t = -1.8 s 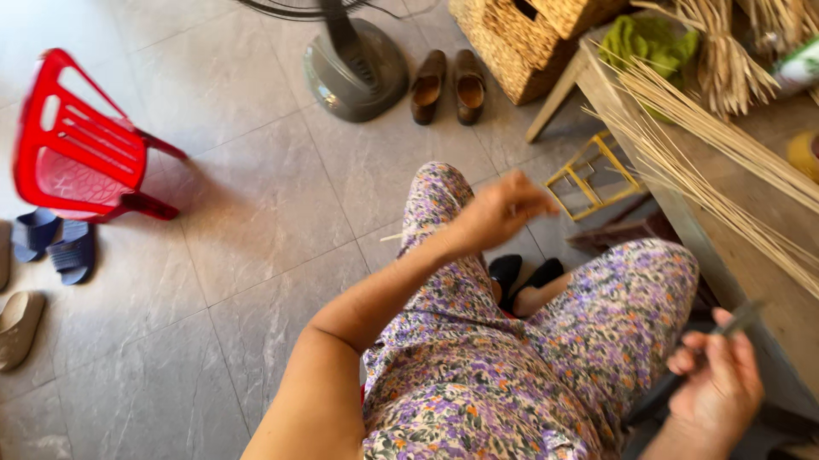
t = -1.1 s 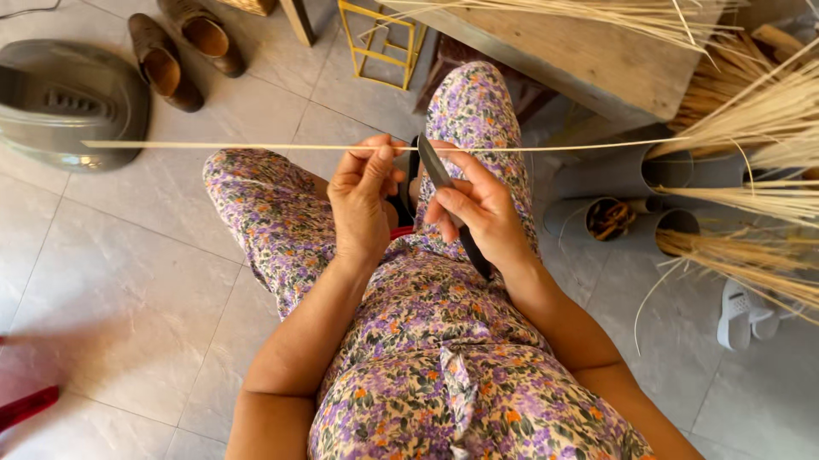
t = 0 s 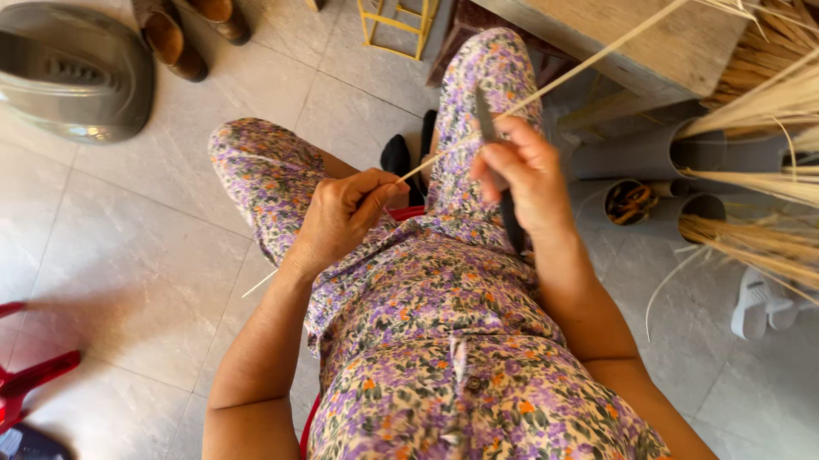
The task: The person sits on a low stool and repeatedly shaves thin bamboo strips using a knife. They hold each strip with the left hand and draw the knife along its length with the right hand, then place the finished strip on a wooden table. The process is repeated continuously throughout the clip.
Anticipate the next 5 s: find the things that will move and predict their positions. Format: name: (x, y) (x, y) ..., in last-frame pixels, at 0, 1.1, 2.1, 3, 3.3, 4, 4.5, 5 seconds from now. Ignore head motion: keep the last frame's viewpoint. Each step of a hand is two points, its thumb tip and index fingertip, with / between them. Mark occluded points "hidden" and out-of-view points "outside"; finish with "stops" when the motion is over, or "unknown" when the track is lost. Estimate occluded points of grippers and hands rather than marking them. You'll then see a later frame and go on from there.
black-handled knife: (498, 169) (550, 157) (604, 160) (455, 199) (478, 180) (507, 164) (592, 143) (453, 189)
thin bamboo strip: (467, 139) (426, 181) (426, 181) (435, 155) (440, 155) (430, 164) (358, 164) (426, 167)
left hand: (392, 186)/(399, 186) (396, 209)/(402, 204) (365, 222)/(367, 215) (378, 208)/(380, 198) (374, 202)/(379, 195) (363, 201)/(370, 197) (317, 198)/(324, 195) (370, 212)/(384, 220)
right hand: (491, 150)/(481, 131) (551, 132)/(548, 124) (617, 118)/(615, 103) (438, 181)/(428, 161) (463, 158)/(455, 148) (499, 145)/(487, 127) (598, 112)/(601, 79) (438, 177)/(426, 155)

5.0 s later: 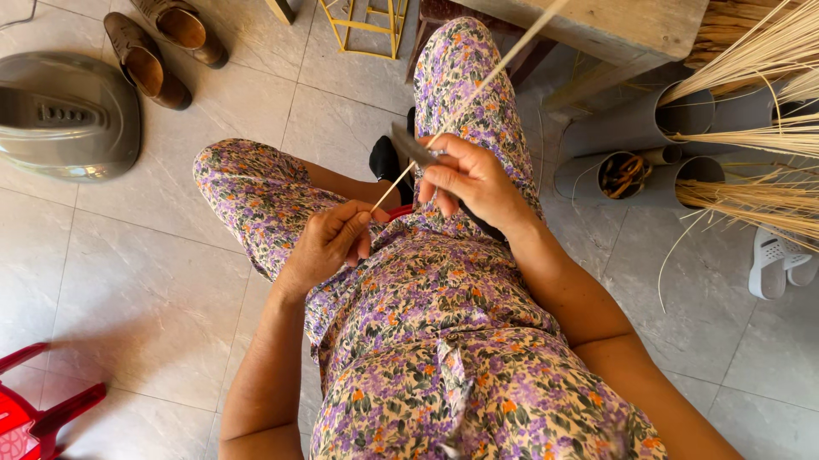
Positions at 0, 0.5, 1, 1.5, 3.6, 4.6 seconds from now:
black-handled knife: (445, 181) (542, 124) (438, 149) (414, 161) (418, 150) (441, 147)
thin bamboo strip: (416, 162) (371, 177) (336, 61) outside hidden hidden
left hand: (366, 212)/(381, 219) (311, 219)/(326, 225) (309, 84)/(314, 69) outside outside (359, 142)/(360, 136)
right hand: (429, 171)/(414, 150) (543, 91)/(536, 72) (428, 124)/(414, 114) (388, 120)/(377, 120) (399, 118)/(384, 113) (422, 118)/(410, 93)

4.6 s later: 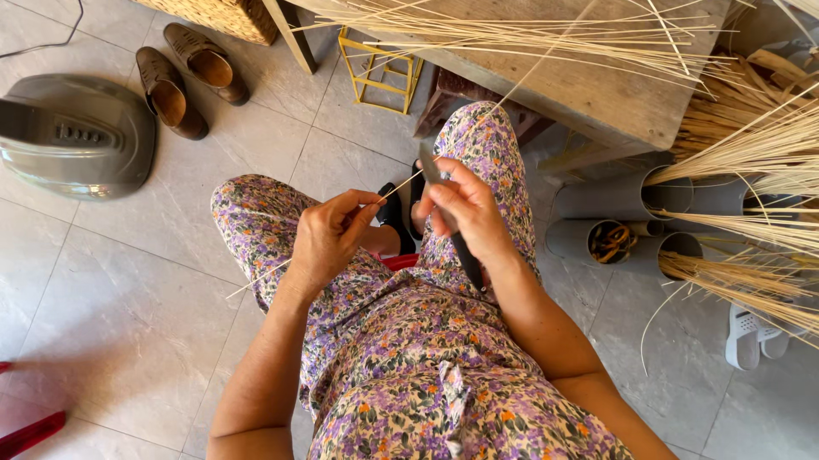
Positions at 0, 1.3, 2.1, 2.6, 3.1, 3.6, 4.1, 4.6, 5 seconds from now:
black-handled knife: (449, 215) (487, 222) (458, 249) (554, 204) (457, 247) (548, 208) (455, 250) (456, 244) (534, 202)
thin bamboo strip: (422, 171) (403, 207) (448, 188) (375, 216) (439, 190) (378, 213) (440, 191) (535, 145) (481, 165)
left hand: (375, 207)/(376, 200) (351, 242)/(356, 233) (389, 224)/(392, 214) (327, 240)/(329, 233) (381, 224)/(385, 216) (335, 235)/(339, 230) (386, 224)/(389, 215) (378, 226)/(377, 220) (357, 229)/(360, 226)
right hand: (434, 188)/(424, 164) (476, 188)/(465, 168) (438, 223)/(426, 193) (562, 163)/(558, 140) (437, 222)/(425, 188) (556, 167)/(552, 144) (437, 223)/(423, 190) (437, 216)/(428, 191) (539, 159)/(536, 130)

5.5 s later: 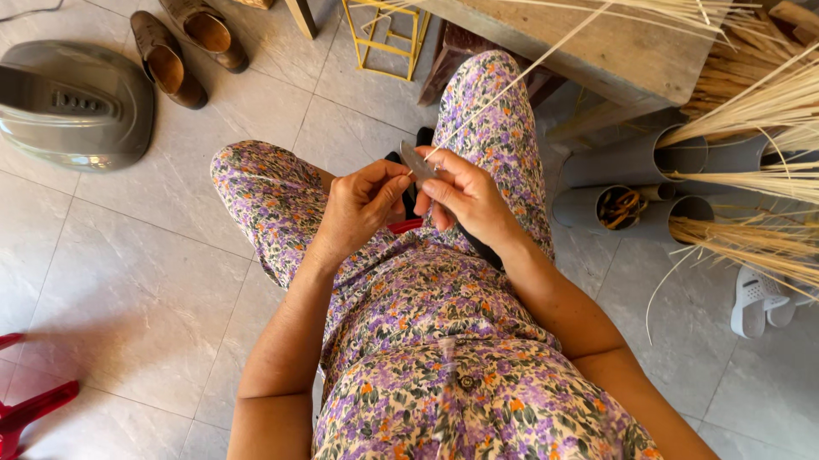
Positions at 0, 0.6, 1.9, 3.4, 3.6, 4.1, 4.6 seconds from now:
black-handled knife: (449, 204) (543, 146) (489, 161) (496, 174) (494, 174) (566, 136) (549, 142)
thin bamboo strip: (505, 89) (517, 105) (475, 102) (484, 100) (475, 99) (477, 101) (498, 101)
left hand: (405, 180)/(409, 178) (379, 196)/(384, 200) (397, 192)/(411, 204) (392, 191)/(405, 198) (387, 189)/(396, 192) (373, 191)/(379, 190) (373, 196)/(378, 191)
right hand: (427, 186)/(414, 155) (540, 106)/(534, 81) (493, 125)/(506, 69) (483, 143)/(540, 78) (479, 146)/(512, 77) (564, 99)/(594, 53) (532, 125)/(546, 48)

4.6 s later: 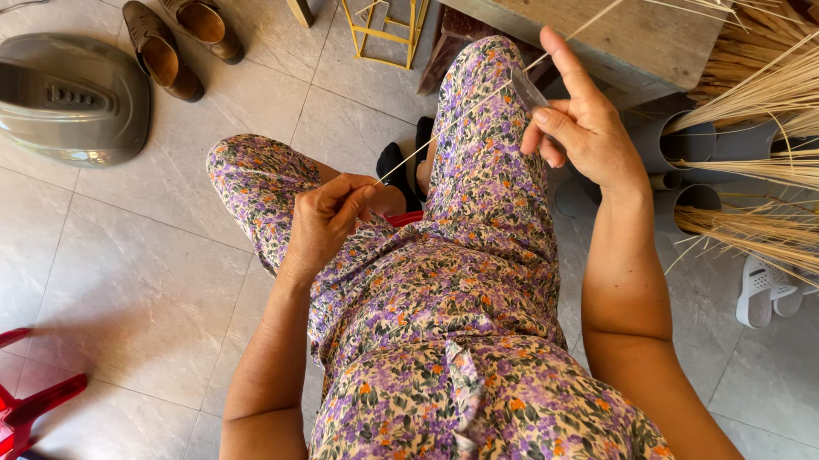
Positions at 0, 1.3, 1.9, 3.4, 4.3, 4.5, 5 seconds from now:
black-handled knife: (553, 130) (481, 176) (539, 148) (549, 143) (547, 144) (603, 130) (496, 170)
thin bamboo strip: (499, 88) (503, 92) (503, 96) (506, 106) (489, 116) (480, 125) (468, 132)
left hand: (371, 188)/(376, 184) (387, 184)/(393, 183) (357, 191)/(365, 194) (298, 211)/(305, 211) (279, 216)/(286, 217) (261, 220)/(270, 219) (296, 216)/(303, 214)
right hand: (534, 113)/(549, 31) (465, 148)/(455, 124) (526, 119)/(526, 68) (552, 105)/(546, 82) (549, 103)/(539, 85) (621, 77)/(617, 57) (482, 139)/(467, 124)

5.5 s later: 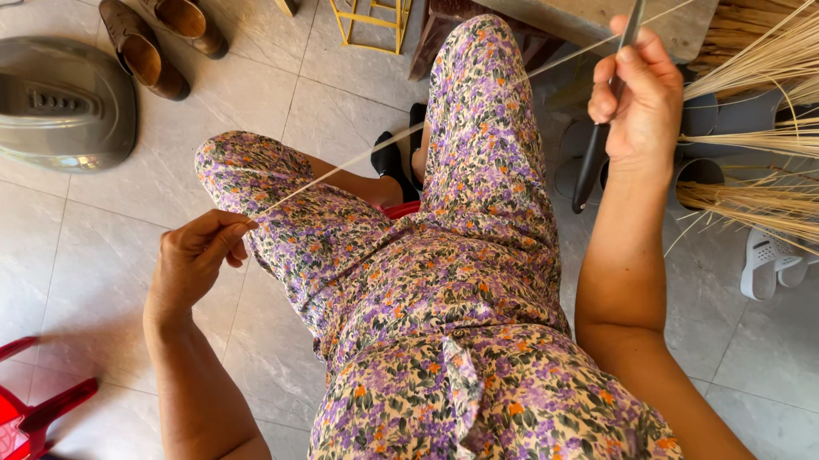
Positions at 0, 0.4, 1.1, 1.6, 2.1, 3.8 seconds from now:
black-handled knife: (609, 105) (481, 161) (500, 152) (550, 128) (564, 126) (448, 137)
thin bamboo strip: (473, 101) (494, 101) (487, 101) (482, 108) (480, 110) outside
left hand: (243, 223)/(251, 223) (273, 209)/(283, 206) (277, 212)/(287, 210) (259, 217)/(267, 217) (246, 220)/(253, 218) outside
right hand: (624, 44)/(616, 23) (469, 130)/(448, 111) (485, 116)/(470, 106) (548, 89)/(534, 74) (565, 83)/(555, 65) (434, 102)/(416, 91)

